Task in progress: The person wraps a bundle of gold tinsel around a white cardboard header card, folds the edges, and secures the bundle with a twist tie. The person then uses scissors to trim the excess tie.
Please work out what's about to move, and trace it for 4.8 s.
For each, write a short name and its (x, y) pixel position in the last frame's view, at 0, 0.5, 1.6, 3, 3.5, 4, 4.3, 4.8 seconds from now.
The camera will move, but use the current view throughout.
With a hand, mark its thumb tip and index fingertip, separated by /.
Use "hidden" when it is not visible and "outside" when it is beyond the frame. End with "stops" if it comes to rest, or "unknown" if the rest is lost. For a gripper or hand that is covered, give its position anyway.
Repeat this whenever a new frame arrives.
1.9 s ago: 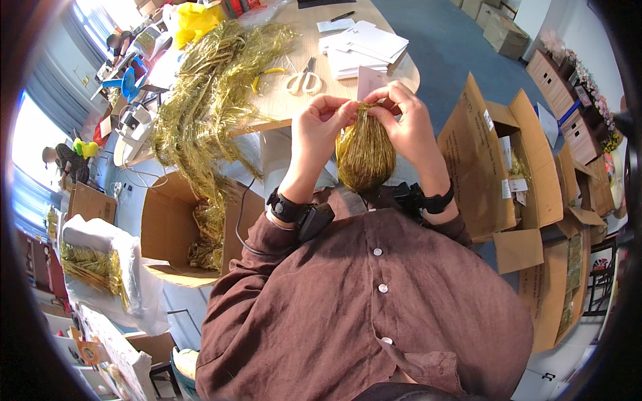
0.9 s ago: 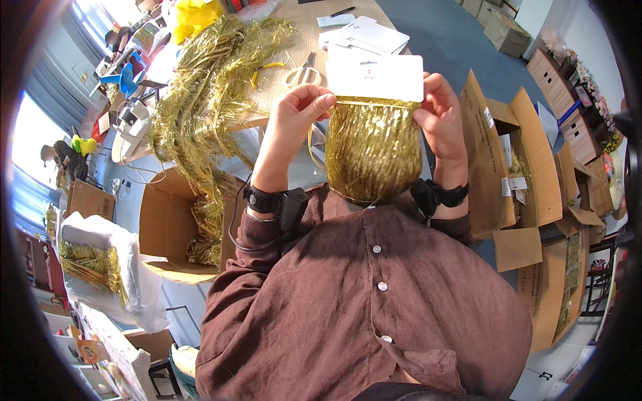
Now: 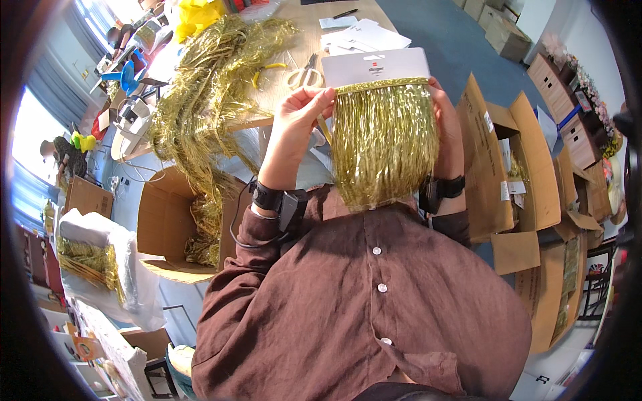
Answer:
gold tinsel bundle on white header card: (382, 126) (368, 137) (377, 128) (350, 91) (350, 81) (353, 81) (354, 79) (359, 69)
left hand: (327, 92)/(328, 96) (349, 100)/(349, 100) (331, 97)/(331, 101) (335, 67)/(330, 72) (341, 69)/(334, 67) (345, 77)/(338, 69) (346, 77)/(341, 71) (352, 68)/(345, 58)
right hand: (431, 91)/(424, 77) (366, 107)/(367, 90) (414, 108)/(417, 92) (365, 72)/(366, 63) (360, 80)/(358, 67) (358, 81)/(357, 66) (358, 79)/(358, 60) (360, 78)/(361, 54)

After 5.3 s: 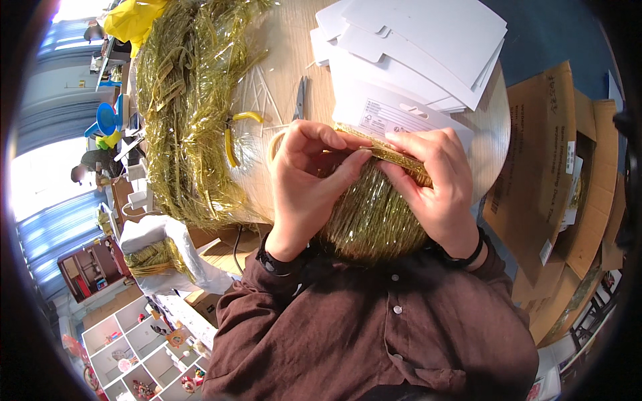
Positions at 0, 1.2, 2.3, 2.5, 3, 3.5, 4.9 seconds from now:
gold tinsel bundle on white header card: (381, 180) (374, 180) (348, 248) (354, 280) (357, 288) (369, 174) (361, 145)
left hand: (362, 156)/(336, 142) (360, 148)/(329, 131) (346, 218)/(309, 169) (363, 273)/(337, 241) (356, 291)/(334, 282) (355, 139)/(331, 95) (226, 136)/(221, 129)
right hand: (390, 164)/(393, 135) (390, 161)/(380, 145) (371, 269)/(433, 258) (365, 316)/(411, 239) (368, 285)/(374, 252) (405, 147)/(401, 98) (424, 142)/(416, 81)

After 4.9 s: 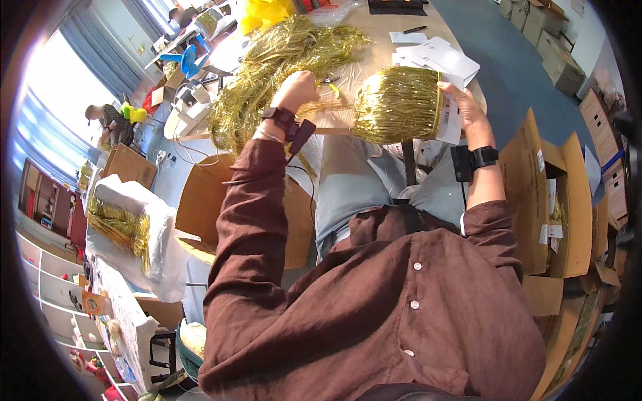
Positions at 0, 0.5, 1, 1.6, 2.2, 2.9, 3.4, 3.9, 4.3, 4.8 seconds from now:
thin white plastic tie: hidden (297, 50) (343, 45) (391, 73) (411, 86) (410, 106) (417, 101) (417, 97) (420, 105) (413, 103)
left hand: (315, 92)/(310, 89) (280, 47)/(284, 41) (337, 60)/(339, 63) (418, 89)/(415, 90) (423, 97)/(418, 97) (423, 101)/(419, 99) stops
right hand: (445, 83)/(439, 77) (440, 86)/(440, 79) (438, 91)/(437, 82) (434, 95)/(436, 85) (435, 96)/(438, 86) stops

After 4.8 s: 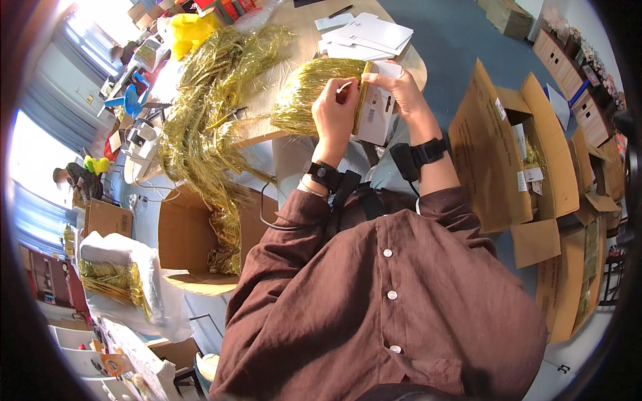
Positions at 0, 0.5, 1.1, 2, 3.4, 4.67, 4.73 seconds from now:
gold tinsel bundle on white header card: (339, 98) (341, 97) (338, 99) (340, 98) (340, 100) (352, 98) (353, 98)
thin white plastic tie: (344, 86) (352, 92) (343, 95) (359, 113) (354, 98) (343, 78) (344, 78)
left hand: (356, 83)/(351, 83) (358, 87)/(352, 86) (353, 90)/(351, 85) (357, 97)/(356, 92) (362, 92)/(358, 88) (324, 82)/(323, 80) (326, 80)/(325, 82)
right hand: (368, 77)/(369, 64) (369, 77)/(369, 64) (371, 78)/(371, 65) (373, 79)/(370, 65) (372, 80)/(371, 65) (372, 74)/(378, 55) (371, 74)/(378, 55)

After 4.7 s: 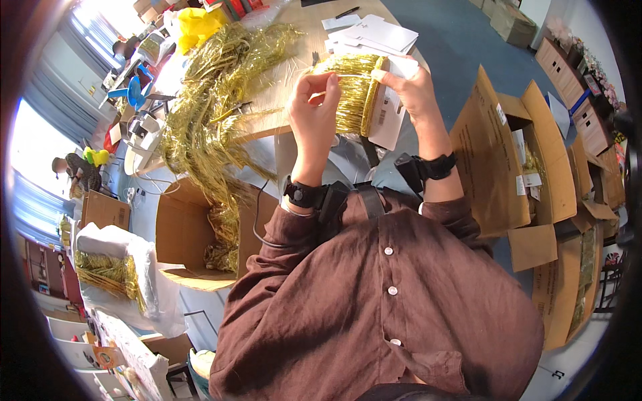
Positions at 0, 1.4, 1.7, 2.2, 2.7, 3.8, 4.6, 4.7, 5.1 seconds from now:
gold tinsel bundle on white header card: (358, 97) (287, 91) (288, 90) (288, 92) (290, 91) (324, 98) stops
thin white plastic tie: (351, 76) (309, 65) (306, 67) (292, 75) (294, 76) (361, 83) stops
left hand: (334, 78)/(333, 79) (260, 79)/(261, 81) (260, 80)/(262, 83) (262, 81)/(265, 84) (264, 79)/(267, 82) (351, 80)/(345, 82) (353, 82)/(347, 83) stops
right hand: (377, 74)/(385, 56) (315, 71)/(329, 61) (313, 74)/(311, 65) (312, 84)/(307, 74) (315, 84)/(308, 75) (371, 83)/(374, 78) (361, 90)/(366, 85) (362, 90)/(367, 87) (363, 92)/(369, 90)

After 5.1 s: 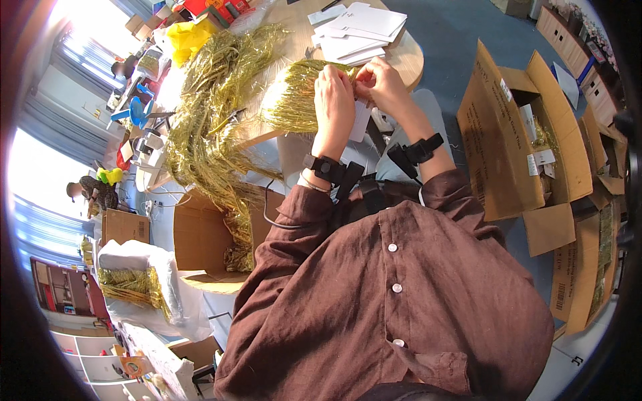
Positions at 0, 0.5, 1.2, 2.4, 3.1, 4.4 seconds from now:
right hand: (353, 84)/(361, 81) (351, 72)/(355, 68) (351, 71)/(351, 66) (354, 69)/(350, 59) (356, 68)/(353, 60) (355, 71)/(353, 65)

